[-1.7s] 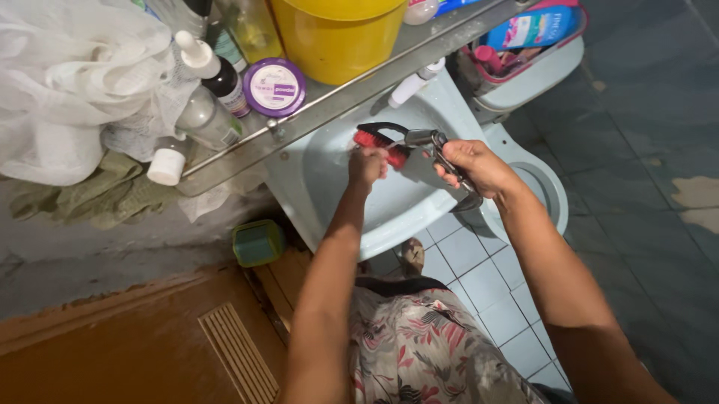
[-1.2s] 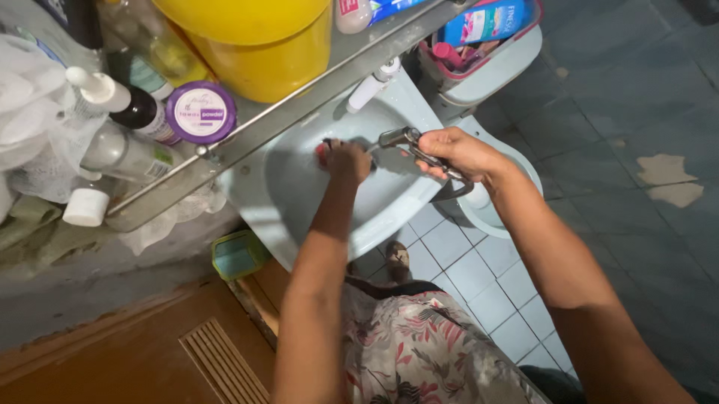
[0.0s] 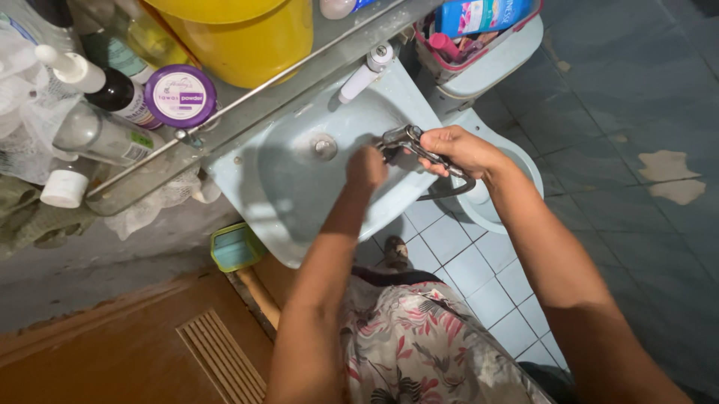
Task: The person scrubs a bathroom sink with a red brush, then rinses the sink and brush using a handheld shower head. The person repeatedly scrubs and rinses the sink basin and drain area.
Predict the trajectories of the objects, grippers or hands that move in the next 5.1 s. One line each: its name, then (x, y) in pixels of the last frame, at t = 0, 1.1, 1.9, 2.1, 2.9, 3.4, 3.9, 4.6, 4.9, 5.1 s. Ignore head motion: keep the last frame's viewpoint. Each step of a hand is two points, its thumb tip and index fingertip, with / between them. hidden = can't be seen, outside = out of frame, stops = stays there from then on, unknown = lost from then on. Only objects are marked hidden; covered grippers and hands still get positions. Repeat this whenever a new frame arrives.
black scrub brush with red bristles: (379, 151) (397, 111) (425, 101) (406, 82) (424, 116) (448, 141) (401, 183) (399, 186) (356, 212) (392, 195)
chrome handheld shower sprayer: (413, 143) (453, 105) (447, 60) (446, 64) (476, 108) (477, 124) (461, 173) (430, 209) stops
left hand: (379, 164)/(374, 150) (411, 130)/(388, 102) (425, 115)/(419, 96) (412, 84)/(409, 75) (436, 133)/(430, 108) (451, 165)/(445, 148) (410, 202)/(403, 187) (403, 214)/(392, 192) (372, 236)/(358, 223) (384, 211)/(387, 203)
right hand: (422, 138)/(411, 152) (463, 103)/(453, 122) (457, 54)/(449, 79) (457, 60)/(445, 82) (486, 108)/(481, 128) (487, 127)/(476, 143) (472, 173)/(470, 186) (439, 209)/(445, 225) stops

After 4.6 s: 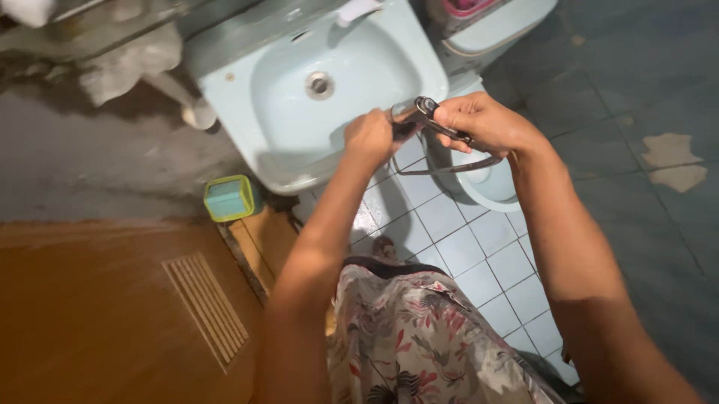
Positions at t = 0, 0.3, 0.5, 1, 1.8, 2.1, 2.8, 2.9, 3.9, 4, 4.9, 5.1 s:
black scrub brush with red bristles: (398, 130) (351, 146) (389, 132) (296, 137) (319, 181) (308, 192) (312, 190) (324, 185) (392, 143) (397, 124) (431, 94) (436, 46)
chrome handheld shower sprayer: (427, 114) (427, 117) (426, 115) (381, 123) (326, 143) (368, 136) (364, 163) (375, 158) (486, 115) (487, 114) (473, 85) (473, 77)
left hand: (398, 144)/(390, 121) (364, 154)/(352, 141) (380, 127)/(384, 118) (306, 150)/(289, 127) (326, 174)/(309, 183) (306, 189)/(302, 190) (305, 189)/(307, 182) (318, 187)/(317, 182) (413, 143)/(416, 131) (421, 128)/(421, 116) (426, 106)/(434, 78) (429, 68)/(435, 29)
right hand: (436, 113)/(440, 135) (433, 116)/(439, 139) (434, 114)/(439, 135) (389, 121)/(399, 142) (330, 142)/(337, 158) (373, 136)/(388, 157) (375, 163)/(389, 179) (383, 159)/(392, 175) (498, 117)/(483, 135) (497, 116)/(485, 134) (484, 88)/(471, 106) (482, 81)/(471, 101)

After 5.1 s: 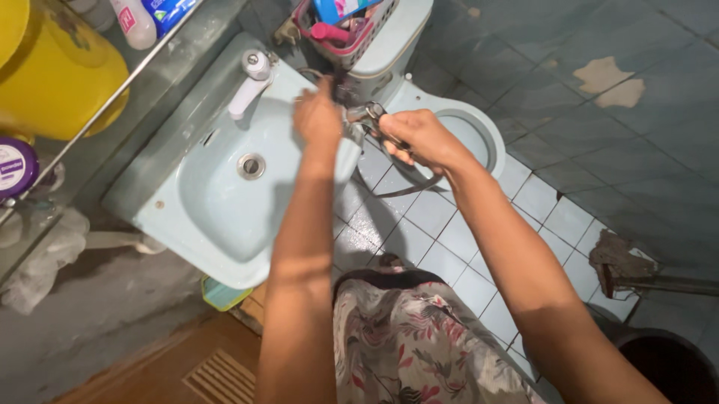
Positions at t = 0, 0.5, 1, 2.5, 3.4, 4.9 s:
black scrub brush with red bristles: (338, 92) (331, 93) (331, 63) (288, 131) (272, 139) (259, 154)
chrome handheld shower sprayer: (374, 120) (348, 91) (358, 93) (324, 121) (301, 144) (267, 113)
left hand: (341, 112)/(329, 79) (336, 106)/(321, 85) (332, 82)/(323, 60) (301, 137)/(278, 136) (262, 133)/(279, 131) (253, 147)/(260, 144)
right hand: (383, 121)/(383, 139) (354, 89)/(352, 109) (365, 92)/(352, 105) (329, 128)/(328, 140) (302, 157)/(311, 137) (270, 113)/(279, 129)

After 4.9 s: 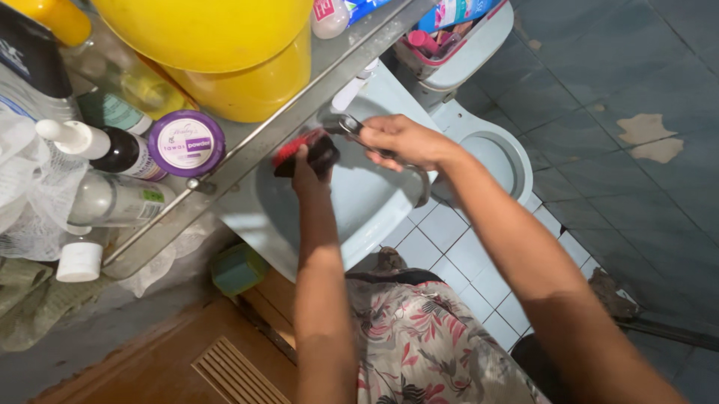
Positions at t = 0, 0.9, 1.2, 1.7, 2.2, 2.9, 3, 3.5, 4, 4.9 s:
black scrub brush with red bristles: (306, 155) (363, 147) (354, 146) (342, 184) (347, 175) (306, 185) (281, 191) (242, 220) (231, 203) hidden
chrome handheld shower sprayer: (357, 131) (450, 145) (448, 150) (431, 162) (426, 154) (334, 149) (315, 139) (281, 159) (290, 152) (396, 135)
left hand: (303, 148)/(307, 145) (369, 164)/(357, 150) (358, 156)/(351, 142) (349, 195)/(337, 174) (345, 182)/(336, 159) (312, 205)/(296, 191) (293, 203)/(269, 188) (254, 232)/(219, 204) (239, 201)/(214, 196) (305, 110)/(303, 101)
right hand: (363, 132)/(364, 148) (460, 145)/(447, 161) (462, 148)/(448, 166) (443, 161)/(431, 179) (437, 152)/(425, 169) (347, 145)/(341, 169) (327, 131)/(321, 158) (267, 142)/(269, 154) (290, 139)/(283, 157) (410, 135)/(393, 152)

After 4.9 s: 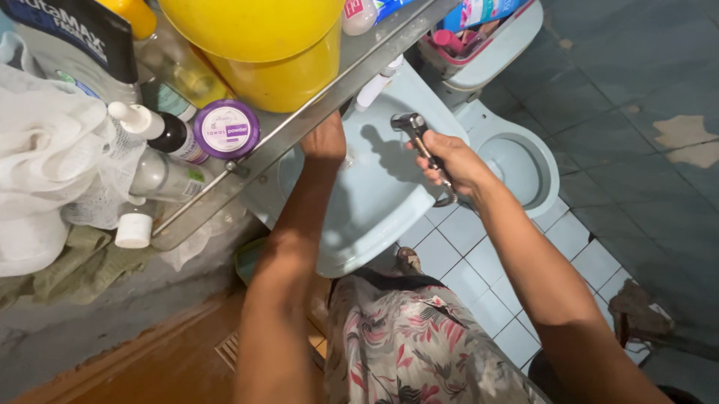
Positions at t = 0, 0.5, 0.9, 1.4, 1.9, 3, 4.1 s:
black scrub brush with red bristles: hidden hidden (334, 121) (292, 178) (349, 127) (367, 137) (353, 173)
chrome handheld shower sprayer: (415, 131) (418, 124) (423, 135) (419, 149) (414, 158) (410, 146) (407, 166)
left hand: (329, 105)/(327, 97) (340, 101)/(339, 96) (327, 120)/(326, 117) (313, 165)/(304, 163) (341, 132)/(340, 134) (369, 148)/(362, 138) (343, 181)/(344, 173)
right hand: (428, 131)/(411, 148) (427, 134)/(413, 145) (432, 143)/(419, 153) (428, 156)/(416, 168) (422, 165)/(414, 176) (419, 157)/(412, 166) (414, 174)/(407, 184)

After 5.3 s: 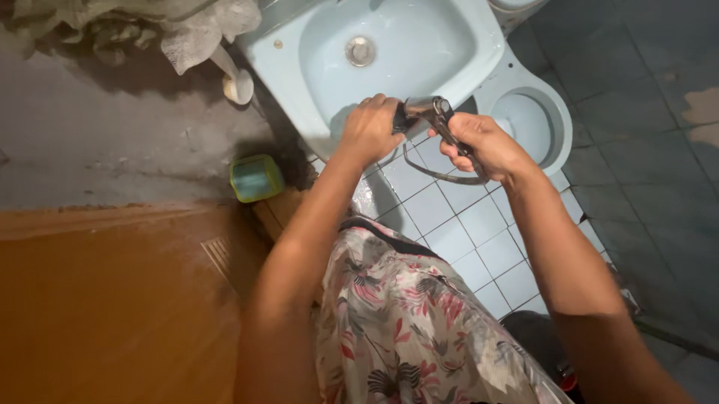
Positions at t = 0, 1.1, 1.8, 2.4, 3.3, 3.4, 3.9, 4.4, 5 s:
black scrub brush with red bristles: (398, 118) (383, 114) (377, 122) (360, 127) (353, 94) (354, 82) (352, 109) (361, 79) (371, 97)
chrome handheld shower sprayer: (439, 116) (396, 138) (380, 145) (383, 146) (413, 135) (409, 132) (381, 111) (404, 116) (404, 113)
left hand: (398, 138)/(393, 108) (374, 136)/(372, 102) (370, 152)/(363, 116) (345, 133)/(341, 116) (363, 91)/(348, 79) (357, 95)/(349, 76) (348, 121)/(344, 97) (364, 85)/(359, 67) (375, 104)/(365, 88)
right hand: (451, 118)/(434, 135) (405, 142)/(390, 153) (390, 150)/(378, 165) (393, 151)/(379, 163) (422, 140)/(405, 150) (417, 140)/(400, 149) (392, 117)/(380, 134) (410, 119)/(395, 134) (411, 115)/(398, 132)

